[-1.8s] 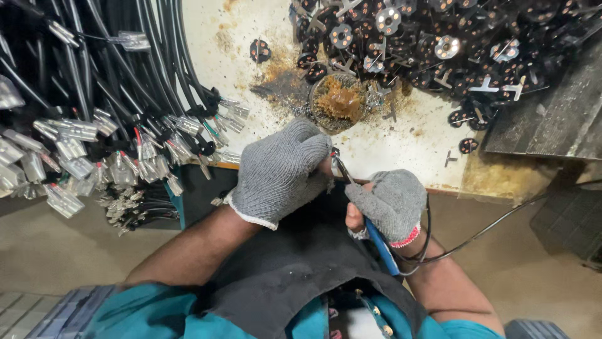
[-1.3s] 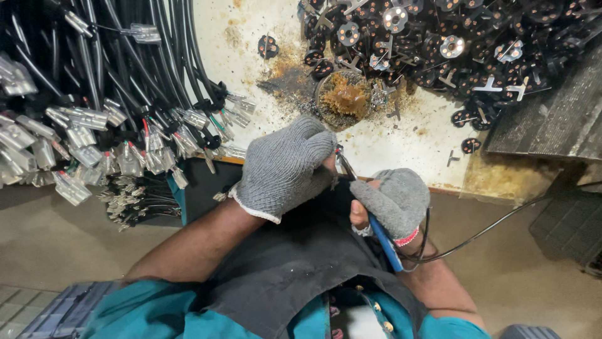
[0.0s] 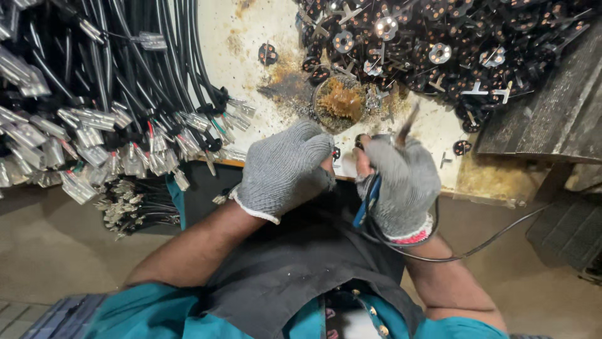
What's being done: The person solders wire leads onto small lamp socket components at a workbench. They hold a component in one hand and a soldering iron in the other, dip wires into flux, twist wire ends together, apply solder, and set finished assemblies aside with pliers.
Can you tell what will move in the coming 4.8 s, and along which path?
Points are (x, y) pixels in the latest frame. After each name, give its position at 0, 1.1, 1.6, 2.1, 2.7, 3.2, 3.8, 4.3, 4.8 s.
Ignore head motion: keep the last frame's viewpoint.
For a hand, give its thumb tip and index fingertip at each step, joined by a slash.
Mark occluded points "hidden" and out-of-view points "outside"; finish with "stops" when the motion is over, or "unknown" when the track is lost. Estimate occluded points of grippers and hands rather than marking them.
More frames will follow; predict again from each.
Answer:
blue-handled soldering iron: (384, 168) (383, 177) (404, 171) (379, 163) (364, 167) (362, 170) (421, 200) (398, 204) (402, 195)
black cable with coloured leads: (282, 177) (310, 166) (274, 184) hidden hidden hidden hidden hidden hidden
black cable with coloured leads: hidden hidden hidden hidden hidden (205, 30) (289, 211) (303, 200) (298, 193)
round black socket disc: (336, 153) (338, 154) (351, 161) hidden hidden hidden hidden hidden hidden
round black socket disc: (361, 141) hidden (347, 148) (347, 147) (331, 153) (331, 151) (336, 149) stops
left hand: (326, 156)/(324, 150) (324, 164)/(318, 155) (269, 203)/(268, 176) (401, 113)/(420, 77) (215, 62)/(169, 45) (216, 49)/(185, 26) (267, 236)/(274, 208) (320, 213)/(320, 196) (323, 207)/(321, 193)
right hand: (359, 151)/(363, 141) (339, 173)/(349, 144) (343, 179)/(359, 149) (360, 152)/(357, 143) (329, 161)/(337, 147) (328, 161)/(336, 142) (358, 197)/(361, 189) (342, 200)/(345, 193) (344, 200)/(352, 193)

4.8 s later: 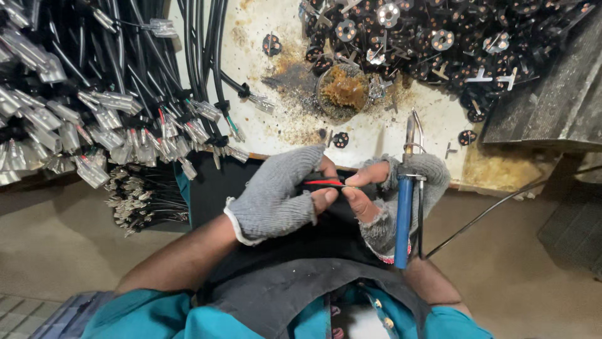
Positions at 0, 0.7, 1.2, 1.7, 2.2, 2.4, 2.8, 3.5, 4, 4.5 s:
blue-handled soldering iron: (406, 186) (403, 188) (402, 181) (384, 163) (374, 165) (401, 176) (390, 191) (379, 204) (373, 210) (381, 207)
black cable with coloured leads: (303, 185) (315, 183) (319, 190) (287, 113) (288, 147) (313, 156) (314, 159) (321, 157) stops
left hand: (327, 198)/(326, 184) (329, 194)/(327, 179) (328, 196)/(332, 179) (320, 117)/(303, 113) (319, 145)/(311, 137) (323, 165)/(320, 153) (327, 165)/(319, 156) (327, 165)/(321, 150) (330, 165)/(321, 152) (331, 164)/(326, 145)
right hand: (349, 192)/(357, 185) (348, 182)/(358, 181) (350, 182)/(356, 175) (351, 146)/(357, 137) (333, 158)/(344, 141) (378, 198)/(369, 167) (367, 194)/(376, 165) (355, 193)/(357, 178) (351, 198)/(349, 184) (360, 195)/(363, 181)

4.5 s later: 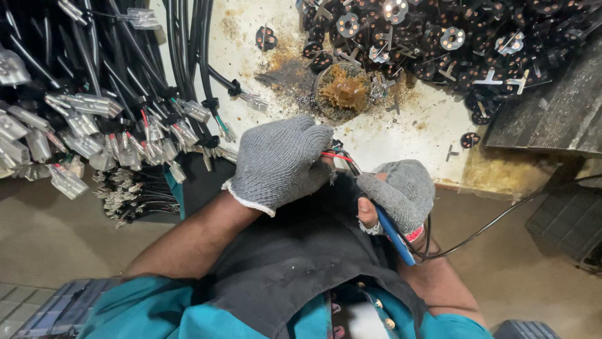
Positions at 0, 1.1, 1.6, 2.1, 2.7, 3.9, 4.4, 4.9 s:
blue-handled soldering iron: (378, 209) (379, 210) (400, 163) (396, 162) (396, 172) (421, 166) (415, 171) (398, 185)
black cable with coloured leads: (321, 154) (322, 155) (323, 150) (323, 152) (329, 165) (282, 95) (285, 97) (296, 178)
round black socket disc: (336, 146) (336, 146) (336, 144) (335, 143) hidden (301, 50) (302, 53) (341, 160)
left hand: (327, 163)/(323, 143) (327, 162)/(323, 144) (330, 158)/(322, 141) (327, 158)/(324, 140) (318, 182)/(321, 163) (308, 100)/(294, 99) (310, 103)/(296, 101) (318, 205)/(309, 196)
right hand: (357, 196)/(361, 181) (359, 193)/(363, 180) (364, 155)/(397, 134) (345, 153)/(371, 136) (344, 161)/(359, 159) (374, 141)/(429, 141) (370, 144)/(376, 145) (344, 181)/(359, 153)

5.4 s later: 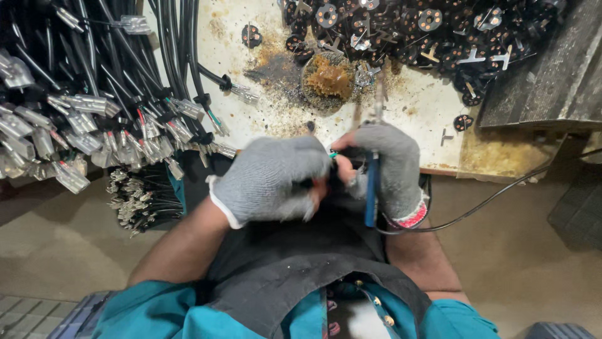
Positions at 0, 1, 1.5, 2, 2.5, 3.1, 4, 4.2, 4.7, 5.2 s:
blue-handled soldering iron: (374, 158) (364, 160) (374, 195) (367, 207) (363, 208) (376, 201) (365, 205) (397, 198) (490, 85) (403, 164)
black cable with coloured leads: (309, 181) (315, 149) (318, 147) (321, 148) stops
round black socket disc: (334, 156) (327, 140) stops
left hand: (315, 198)/(312, 178) (320, 150)/(313, 144) (322, 146)/(316, 140) (321, 159)/(316, 146) (322, 162)/(315, 146) (324, 156)/(319, 142) (325, 158)/(321, 142) (324, 152)/(318, 143) (324, 145)/(320, 140) (324, 144)/(319, 141)
right hand: (338, 156)/(341, 143) (325, 154)/(332, 136) (344, 191)/(356, 166) (349, 194)/(353, 192) (344, 193)/(352, 205) (349, 181)/(353, 177) (346, 187)/(356, 205) (369, 190)/(378, 177) (437, 74)/(485, 61) (380, 136)/(390, 141)

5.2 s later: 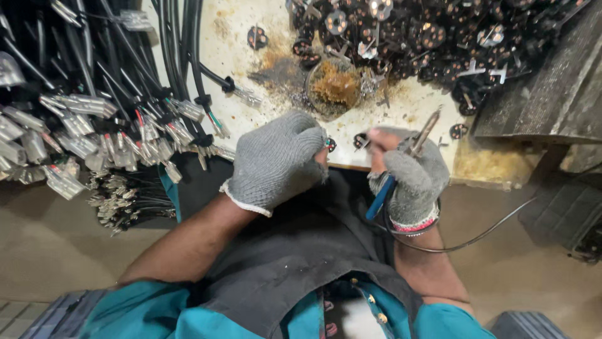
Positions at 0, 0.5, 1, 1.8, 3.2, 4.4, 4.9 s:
blue-handled soldering iron: (400, 169) (384, 153) (353, 176) (371, 165) (362, 162) (420, 187) (395, 194)
round black socket disc: (361, 141) (353, 133) (348, 133) (350, 141) stops
left hand: (322, 148)/(317, 144) (322, 151)/(318, 145) (322, 152)/(318, 146) (321, 151)/(317, 142) outside (280, 216)/(282, 194) (287, 233)/(305, 188)
right hand: (378, 142)/(389, 147) (354, 145)/(360, 132) (341, 158)/(339, 161) (343, 141)/(345, 140) (343, 146)/(338, 136) (360, 183)/(372, 172) (336, 193)/(340, 188)

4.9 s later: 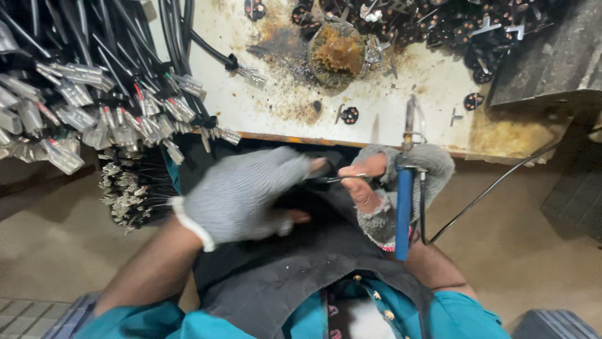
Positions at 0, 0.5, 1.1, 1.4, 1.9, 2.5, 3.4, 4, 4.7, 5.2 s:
blue-handled soldering iron: (405, 174) (402, 181) (409, 178) (404, 175) (405, 175) (405, 161) (387, 144) (413, 150) (382, 183) (368, 189)
black cable with coloured leads: (310, 183) (313, 181) (308, 183) (306, 181) (305, 174) (313, 176) (279, 81) (313, 132) (320, 134) (325, 136)
left hand: (294, 218)/(311, 171) (325, 189)/(322, 174) (322, 192)/(316, 179) (323, 189)/(323, 178) (323, 186)/(322, 173) (328, 182)/(326, 168) (308, 83)/(291, 78) (326, 139)/(323, 128) (326, 141)/(320, 126) (329, 144)/(323, 127)
right hand: (344, 175)/(348, 171) (345, 184)/(345, 175) (345, 182)/(352, 175) (344, 182)/(351, 175) (343, 176)/(349, 172) (350, 165)/(356, 158) (353, 135)/(357, 110) (369, 173)/(372, 138) (360, 173)/(363, 162) (353, 175)/(361, 185)

